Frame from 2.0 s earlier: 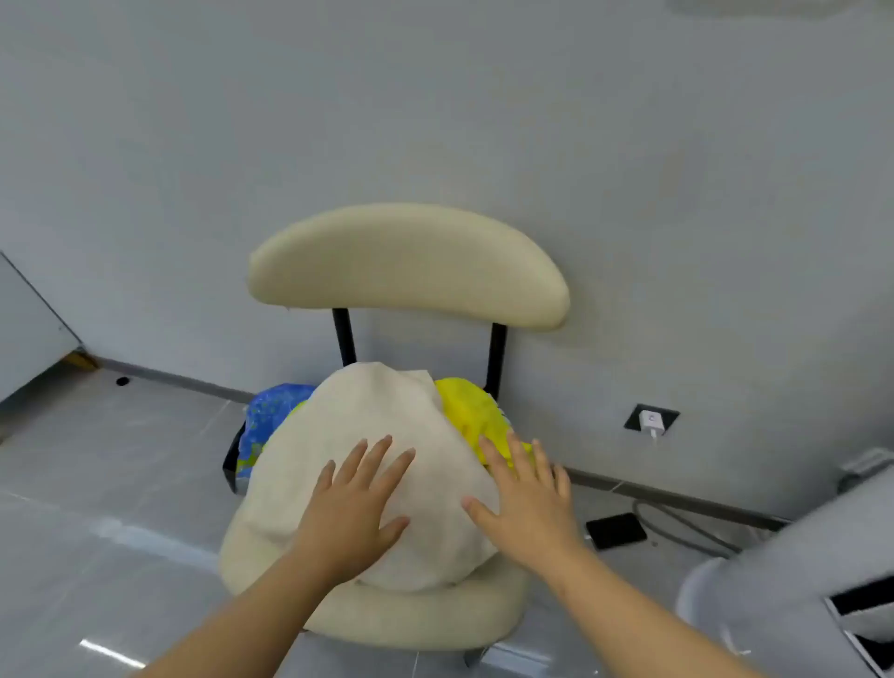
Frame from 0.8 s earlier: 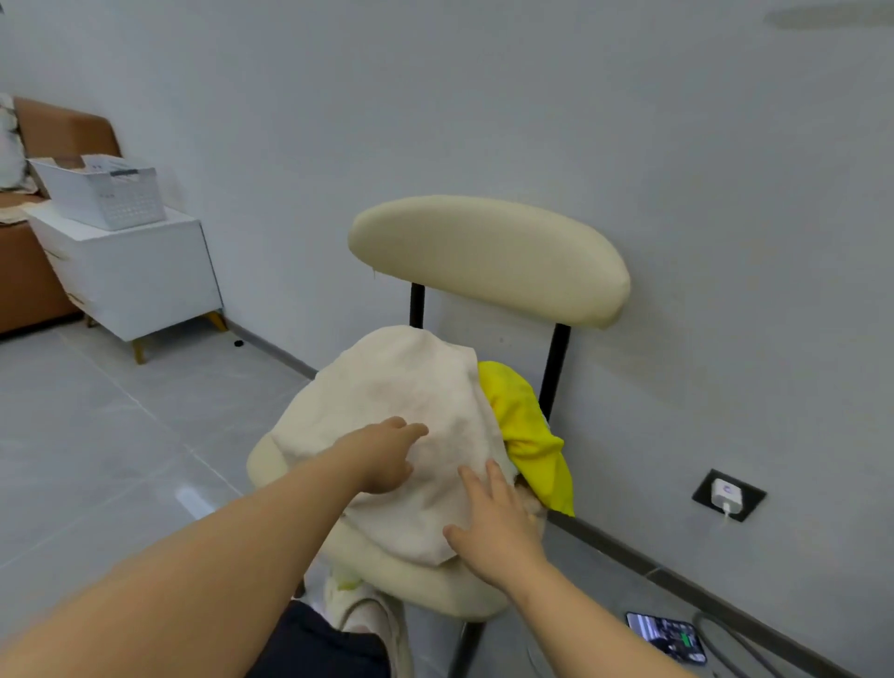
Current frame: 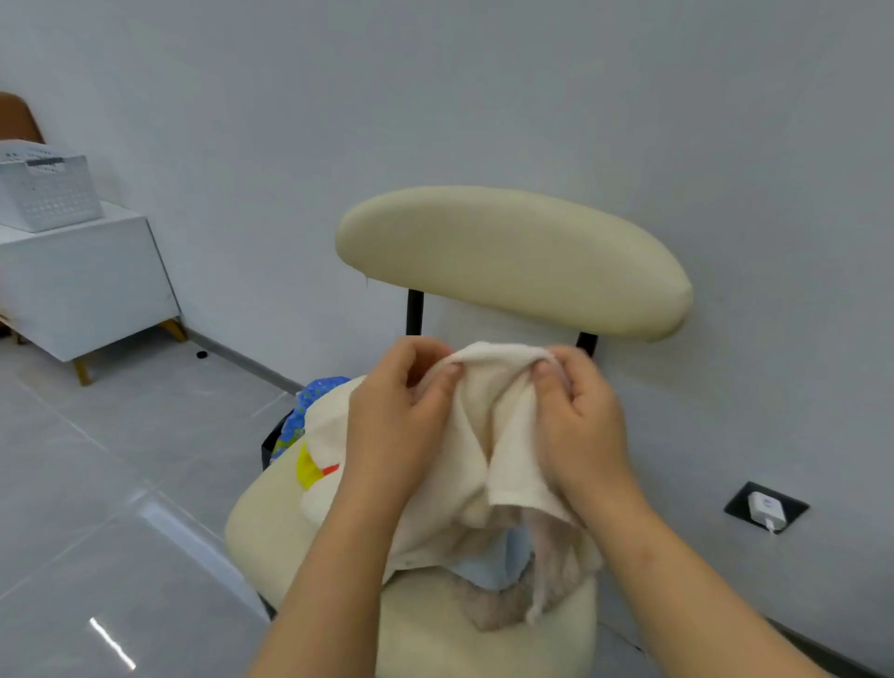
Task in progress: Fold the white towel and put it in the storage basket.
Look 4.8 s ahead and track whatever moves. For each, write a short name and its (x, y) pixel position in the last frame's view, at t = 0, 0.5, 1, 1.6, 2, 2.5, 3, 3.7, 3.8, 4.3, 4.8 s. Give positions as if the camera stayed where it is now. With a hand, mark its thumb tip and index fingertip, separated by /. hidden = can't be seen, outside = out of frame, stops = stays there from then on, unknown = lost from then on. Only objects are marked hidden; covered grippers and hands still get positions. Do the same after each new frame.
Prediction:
white towel with red lettering: (482, 454) (486, 483) (482, 478) (474, 478) (450, 476) (439, 561) (444, 572) (449, 482) (449, 500) (440, 538) (436, 542)
left hand: (460, 363)/(460, 351) (424, 416)/(440, 426) (486, 455)/(451, 367) (429, 316)/(442, 316) (383, 336)/(405, 332) (410, 454)/(395, 411) (400, 422)/(415, 426) (424, 392)/(426, 408) (424, 460)/(406, 467) (402, 403)/(334, 393) (383, 395)/(361, 413)
right hand: (539, 359)/(522, 370) (523, 434)/(525, 389) (524, 375)/(507, 382) (543, 307)/(513, 322) (569, 354)/(562, 362) (469, 525)/(502, 451) (539, 461)/(533, 474) (524, 436)/(517, 444) (485, 529)/(494, 541) (481, 445)/(531, 397) (495, 455)/(506, 466)

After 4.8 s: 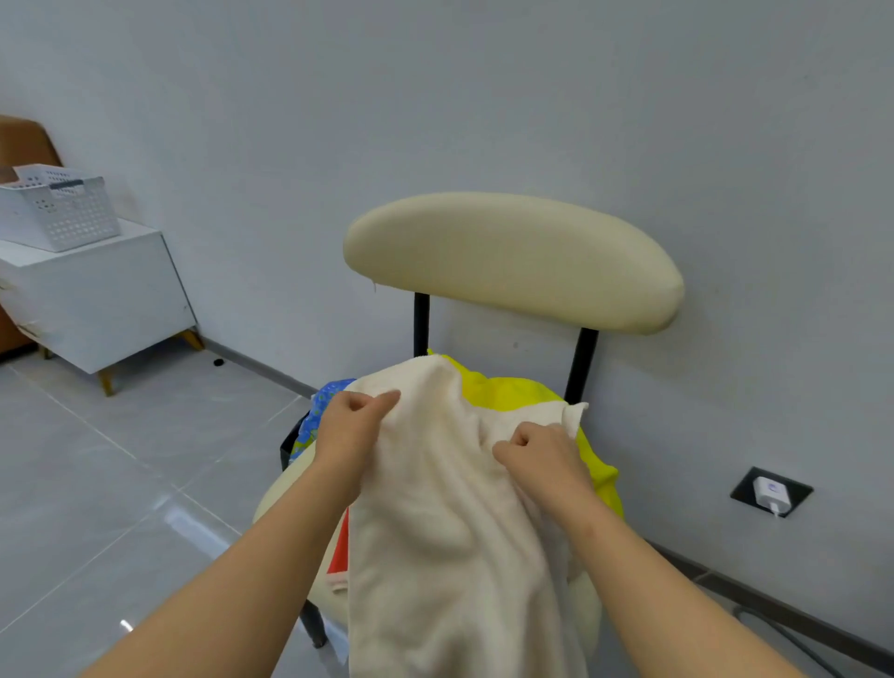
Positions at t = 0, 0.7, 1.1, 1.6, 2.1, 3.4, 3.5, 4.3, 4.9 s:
white towel with red lettering: (450, 531) (453, 497) (450, 493) (466, 501) (467, 517) (483, 471) (474, 459) (473, 470) (546, 473)
left hand: (395, 394)/(376, 411) (385, 338)/(396, 331) (422, 405)/(387, 354) (407, 498)/(359, 454) (389, 593)/(355, 560) (369, 418)/(374, 402) (355, 420)/(350, 395) (432, 509)/(429, 490) (431, 466)/(458, 383)
right hand: (501, 447)/(511, 456) (540, 368)/(553, 377) (501, 407)/(520, 372) (561, 512)/(584, 474) (544, 594)/(572, 546) (611, 413)/(598, 424) (621, 404)/(604, 387) (521, 554)/(541, 556) (616, 466)/(610, 485)

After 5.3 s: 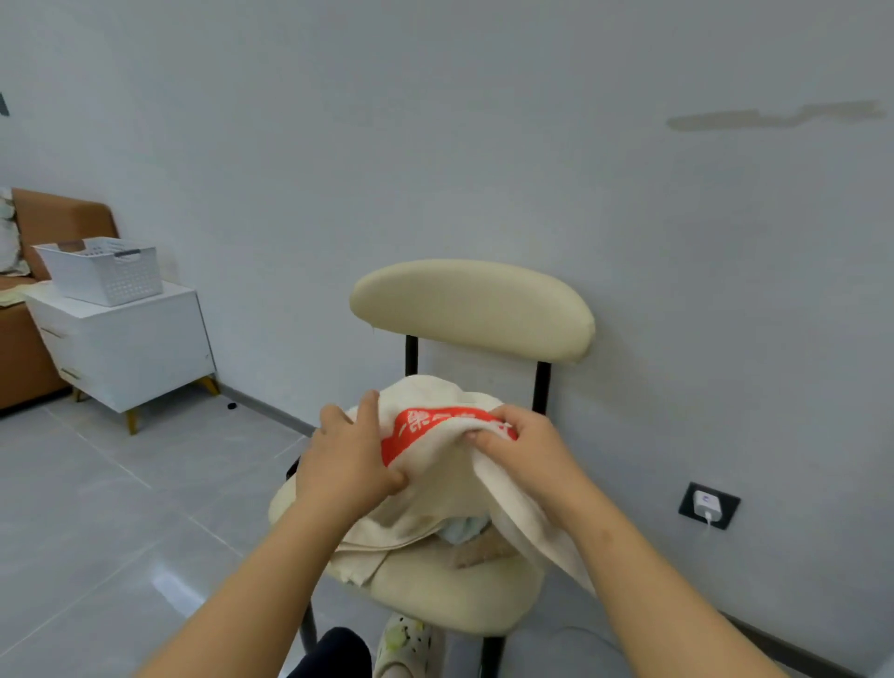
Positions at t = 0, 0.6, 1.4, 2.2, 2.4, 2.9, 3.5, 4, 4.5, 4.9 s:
white towel with red lettering: (450, 447) (438, 471) (433, 518) (428, 453) (424, 454) (432, 450) (459, 443) (441, 528) (429, 522) (432, 522)
left hand: (410, 470)/(375, 385) (388, 429)/(396, 421) (381, 487)/(382, 485) (385, 448)/(375, 447) (409, 543)/(398, 506) (386, 456)/(397, 453) (412, 401)/(391, 430) (399, 478)/(401, 429) (403, 454)/(398, 447) (379, 484)/(387, 463)
right hand: (466, 429)/(466, 431) (495, 450)/(501, 454) (481, 483)/(477, 484) (474, 459)/(488, 459) (448, 547)/(460, 514) (444, 539)/(458, 489) (510, 424)/(512, 444) (472, 489)/(479, 448) (456, 484)/(468, 468) (466, 481)/(472, 470)

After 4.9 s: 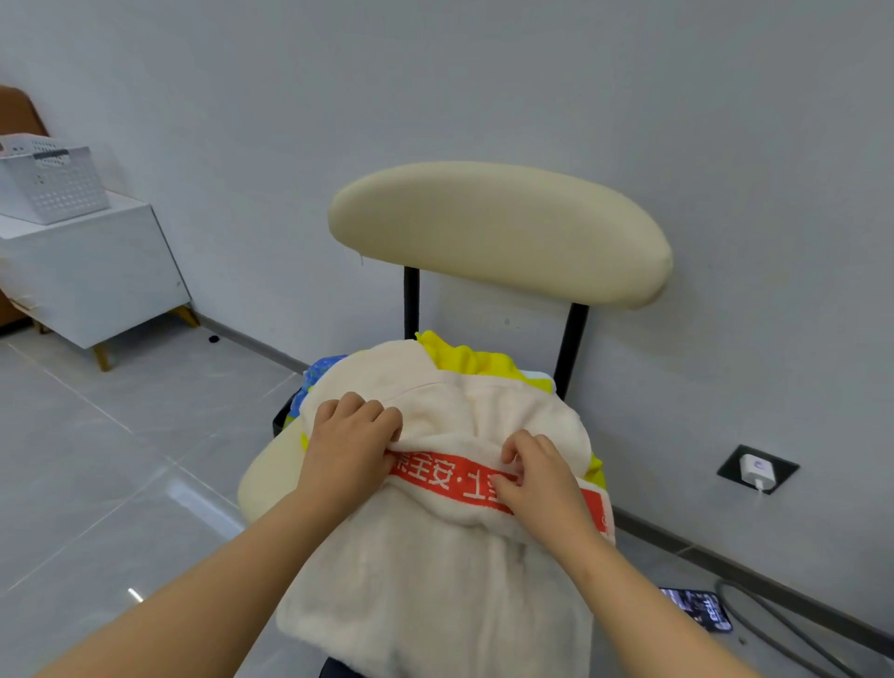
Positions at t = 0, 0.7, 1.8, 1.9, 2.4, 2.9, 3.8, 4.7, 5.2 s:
white towel with red lettering: (444, 528) (442, 533) (447, 532) (444, 528) (444, 508) (443, 500) (440, 505) (444, 499) (464, 491)
left hand: (374, 471)/(384, 449) (405, 394)/(413, 400) (393, 408)/(408, 410) (396, 384)/(414, 389) (403, 387)/(400, 404) (392, 394)/(380, 414) (320, 378)/(347, 392) (284, 315)/(274, 308) (274, 292)/(237, 277)
right hand: (490, 472)/(498, 461) (472, 467)/(492, 418) (532, 430)/(523, 420) (541, 420)/(530, 419) (539, 425)/(534, 417) (483, 398)/(498, 378) (546, 400)/(556, 409) (637, 340)/(646, 348) (705, 289)/(705, 298)

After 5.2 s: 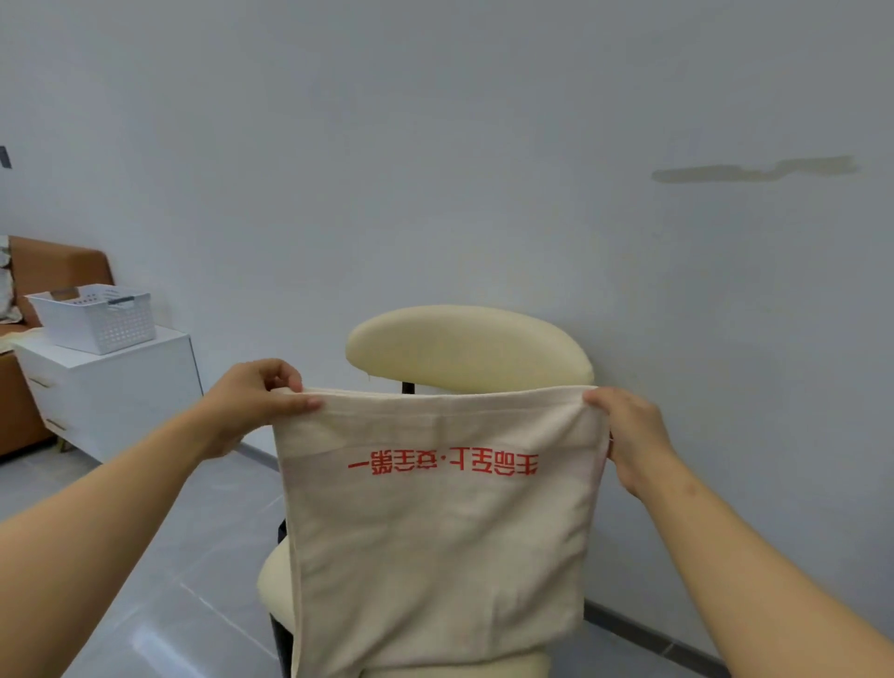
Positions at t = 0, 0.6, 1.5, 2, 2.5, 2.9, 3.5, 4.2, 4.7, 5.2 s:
white towel with red lettering: (440, 531) (440, 534) (430, 546) (434, 550) (437, 543) (439, 538) (437, 523) (440, 513) (443, 527) (435, 515)
left hand: (324, 404)/(304, 396) (330, 426)/(332, 418) (382, 455)/(386, 440) (411, 677)/(407, 619) (399, 620)/(405, 600) (336, 590)/(355, 580) (304, 552)/(320, 547) (296, 523)/(305, 523) (290, 513)/(295, 516) (318, 448)/(321, 449)
right hand: (582, 395)/(581, 400) (571, 410)/(573, 398) (507, 461)/(507, 443) (470, 647)/(472, 618) (483, 625)/(483, 634) (475, 601)/(492, 589) (562, 587)/(545, 581) (596, 567)/(570, 547) (599, 536)/(596, 538) (558, 465)/(558, 468)

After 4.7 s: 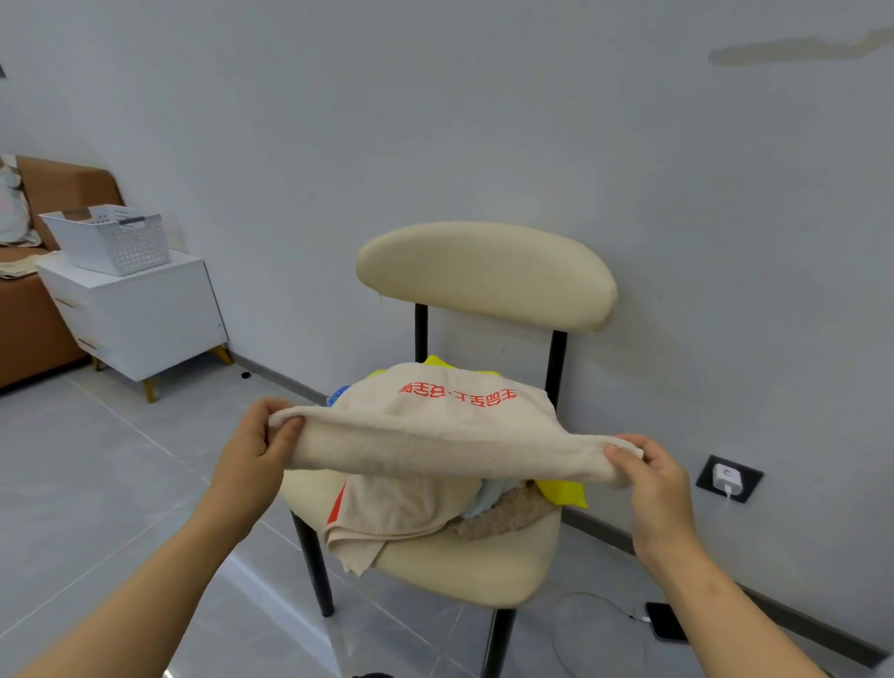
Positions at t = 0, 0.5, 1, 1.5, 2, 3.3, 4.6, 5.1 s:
white towel with red lettering: (450, 431) (443, 423) (448, 435) (445, 440) (441, 420) (442, 424) (456, 455) (438, 463)
left hand: (297, 411)/(302, 414) (326, 355)/(329, 357) (357, 392)/(358, 394) (363, 391)/(361, 396) (344, 359)/(353, 364) (336, 390)/(337, 382) (453, 413)/(448, 379) (428, 385)/(422, 408)
right hand: (609, 446)/(606, 446) (572, 380)/(571, 382) (536, 384)/(534, 386) (520, 394)/(528, 392) (532, 362)/(536, 366) (546, 380)/(545, 388) (562, 397)/(558, 391) (556, 447)/(568, 453)

